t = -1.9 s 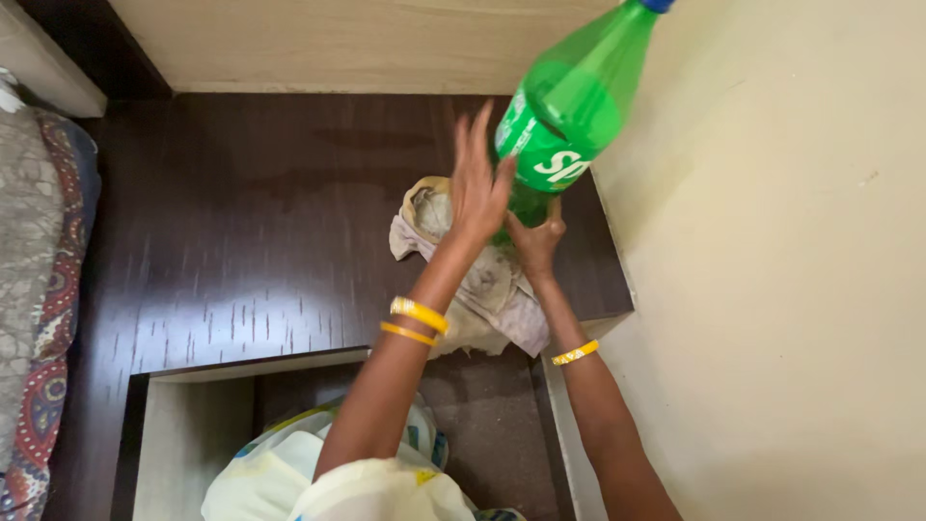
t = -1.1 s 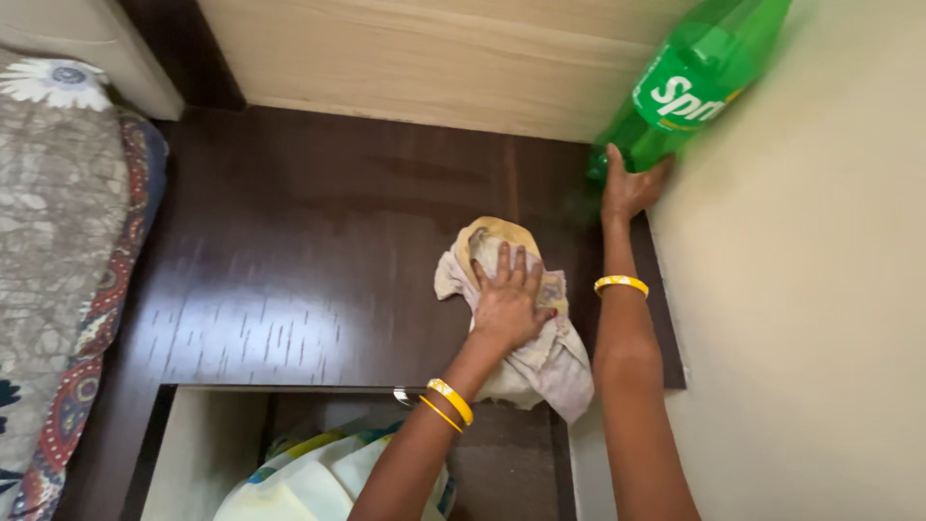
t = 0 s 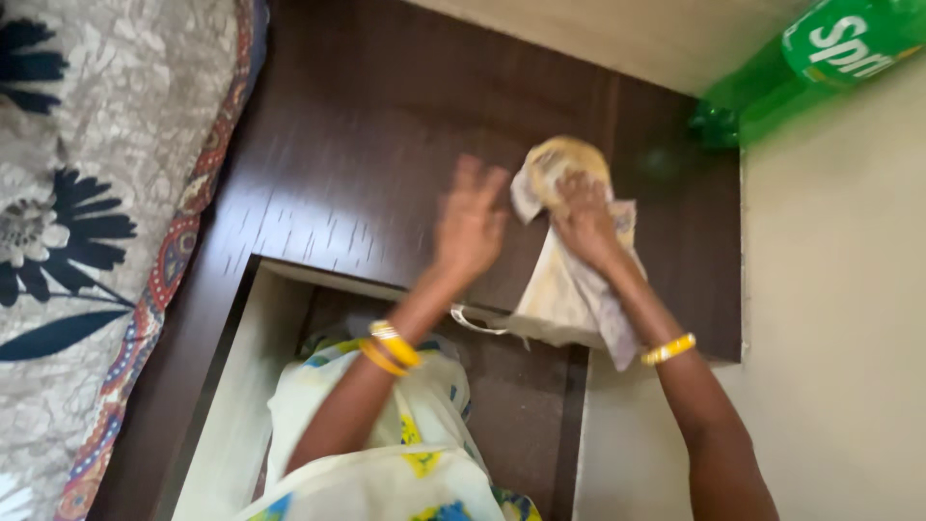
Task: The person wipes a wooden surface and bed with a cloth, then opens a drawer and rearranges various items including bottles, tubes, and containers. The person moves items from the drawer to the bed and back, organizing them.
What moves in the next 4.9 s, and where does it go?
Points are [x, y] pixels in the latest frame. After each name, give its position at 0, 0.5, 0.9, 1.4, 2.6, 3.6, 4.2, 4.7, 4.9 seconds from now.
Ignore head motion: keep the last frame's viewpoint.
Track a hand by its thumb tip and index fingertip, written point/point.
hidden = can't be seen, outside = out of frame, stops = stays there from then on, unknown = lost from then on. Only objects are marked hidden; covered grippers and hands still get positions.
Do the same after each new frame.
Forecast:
stained beige cleaning cloth: [579, 249] [484, 173] [380, 144] [437, 222] [417, 231] outside outside outside outside
left hand: [500, 218]/[495, 174] [362, 228]/[330, 174] [362, 222]/[300, 164] [344, 198]/[284, 159] [334, 198]/[290, 164] outside outside outside outside
right hand: [554, 211]/[561, 179] [464, 71]/[485, 48] [312, 75]/[320, 51] [402, 181]/[406, 149] [380, 188]/[397, 152] outside/[97, 507] outside outside outside

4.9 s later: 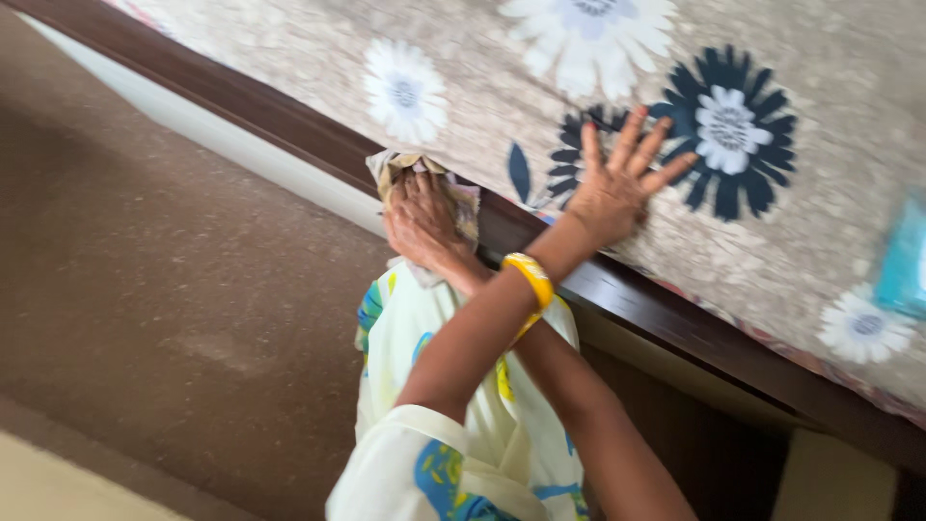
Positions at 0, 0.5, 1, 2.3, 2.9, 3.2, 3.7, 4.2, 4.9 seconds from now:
stained beige cleaning cloth: [425, 203] [419, 204] [308, 141] outside [67, 79] [184, 103] [526, 174] [729, 254] [726, 247]
blue spray bottle with red and white nozzle: [906, 258] [906, 258] [906, 258] [906, 258] [906, 258] [906, 258] [906, 258] outside [874, 162]
left hand: [648, 211]/[694, 151] [652, 226]/[692, 160] [344, 127]/[345, 96] [54, 66]/[42, 74] outside [160, 153]/[148, 139] [551, 207]/[543, 200] [745, 214]/[764, 167] [739, 211]/[764, 154]
right hand: [385, 212]/[400, 172] [393, 208]/[403, 179] [301, 159]/[305, 128] outside [68, 39]/[27, 34] [239, 101]/[233, 88] [555, 214]/[581, 202] [883, 269]/[907, 257] [857, 194]/[912, 177]

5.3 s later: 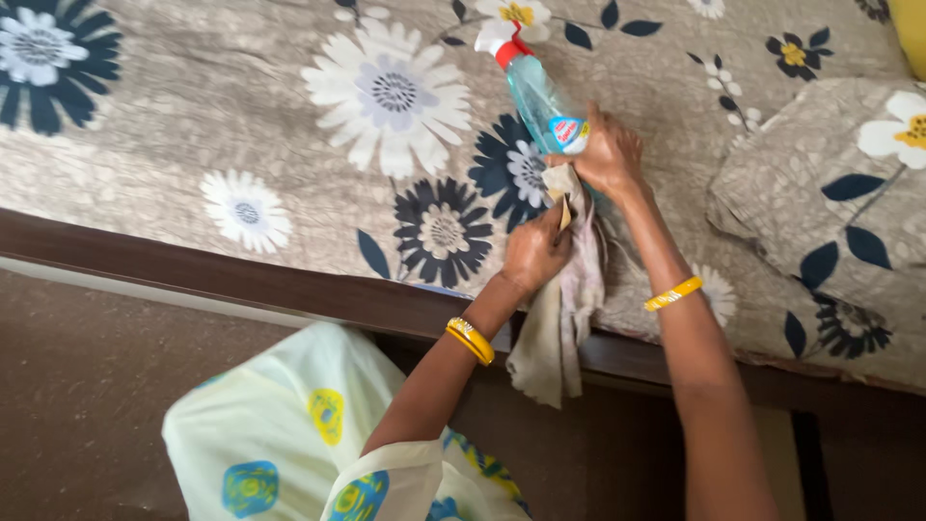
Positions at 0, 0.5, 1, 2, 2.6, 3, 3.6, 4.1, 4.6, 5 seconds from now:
stained beige cleaning cloth: [564, 282] [397, 200] [386, 180] [374, 147] [377, 152] [385, 163] [508, 5] [511, 7] [509, 17] [497, 22]
blue spray bottle with red and white nozzle: [541, 104] [493, 100] [522, 109] [477, 63] [503, 81] [521, 58] outside outside outside hidden
left hand: [564, 237]/[563, 203] [367, 127]/[370, 110] [358, 178]/[386, 144] [372, 106]/[373, 103] [372, 97]/[376, 89] [393, 104]/[397, 89] outside [519, 1]/outside [519, 9]/outside outside
right hand: [548, 164]/[594, 100] [505, 145]/[533, 83] [529, 165]/[555, 114] [488, 148]/[528, 92] [438, 99]/[469, 68] [476, 45]/[481, 40] outside outside outside outside/[508, 3]

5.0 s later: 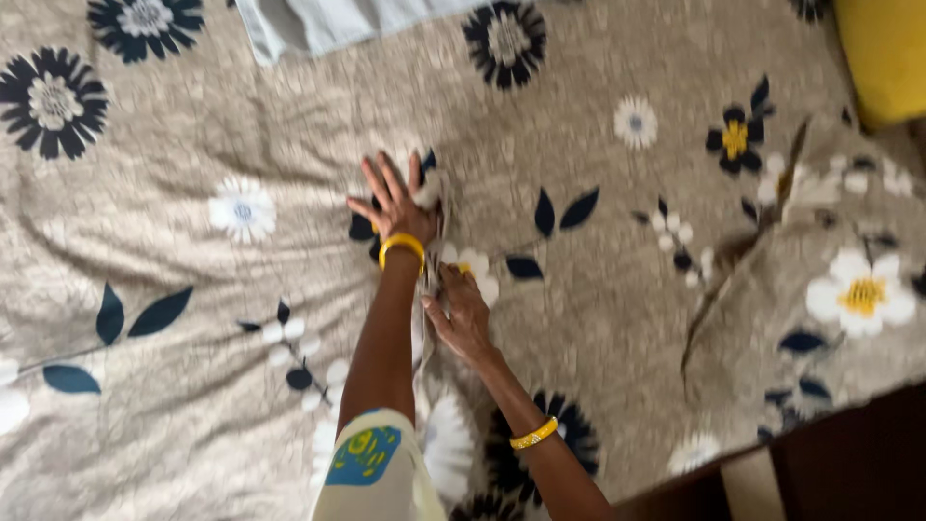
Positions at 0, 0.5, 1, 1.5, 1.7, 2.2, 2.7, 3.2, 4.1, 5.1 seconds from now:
stained beige cleaning cloth: [433, 253] [439, 358] outside outside outside outside outside outside outside hidden
left hand: [442, 199]/[409, 152] [429, 394]/[432, 368] outside outside outside outside outside outside outside unknown
right hand: [424, 299]/[444, 266] [433, 441]/[435, 420] outside outside outside outside outside outside unknown

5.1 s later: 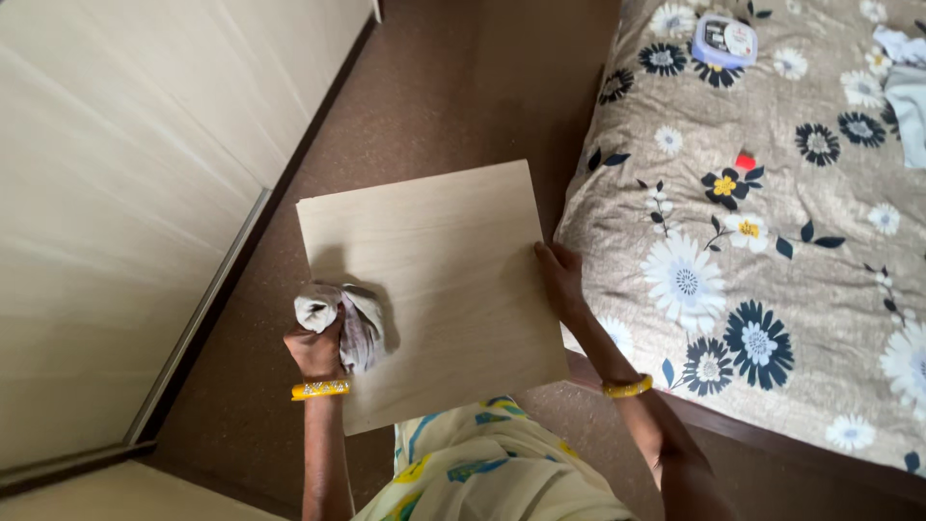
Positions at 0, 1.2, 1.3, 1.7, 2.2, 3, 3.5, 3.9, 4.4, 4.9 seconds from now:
stained beige cleaning cloth: [343, 321] outside outside outside outside outside outside outside outside outside
square light wooden stool: [431, 292] [433, 0] outside outside outside outside outside outside outside outside
left hand: [341, 310]/[331, 303] outside outside outside outside outside outside outside outside outside
right hand: [540, 246]/[533, 262] outside/[508, 14] outside outside outside outside outside outside outside outside

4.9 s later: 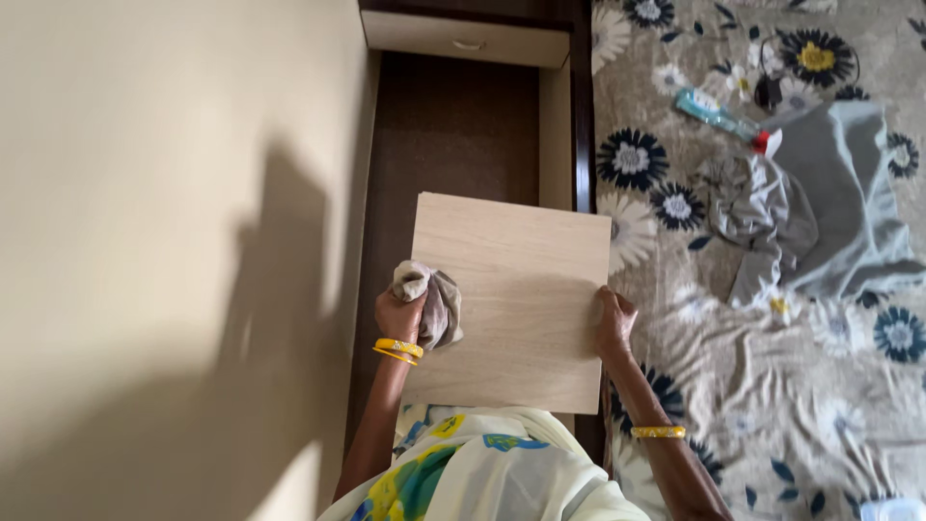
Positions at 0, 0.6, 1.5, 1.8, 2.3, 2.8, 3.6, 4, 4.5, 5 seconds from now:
stained beige cleaning cloth: [430, 300] [442, 210] [421, 222] [419, 202] [533, 154] [644, 112] [624, 81] [574, 52] [530, 36] outside
blue spray bottle with red and white nozzle: [721, 117] [721, 117] [721, 117] [721, 117] [721, 117] [721, 117] [694, 89] [623, 20] [563, 43] outside
square light wooden stool: [506, 304] [492, 213] [459, 225] [456, 215] stops
left hand: [427, 285]/[416, 278] [440, 197]/[429, 202] [418, 213]/[411, 221] [415, 197]/[409, 199] [530, 139]/[524, 140] [640, 102]/[636, 100] [625, 74]/[617, 75] [571, 45]/[564, 44] [531, 24]/[529, 26] outside
right hand: [604, 290]/[596, 297] [549, 176]/[547, 185] [496, 200]/[497, 210] [494, 200]/[496, 206] [567, 132]/[562, 135] [743, 113]/[734, 122] [737, 70]/[738, 71] outside [550, 8]/outside outside

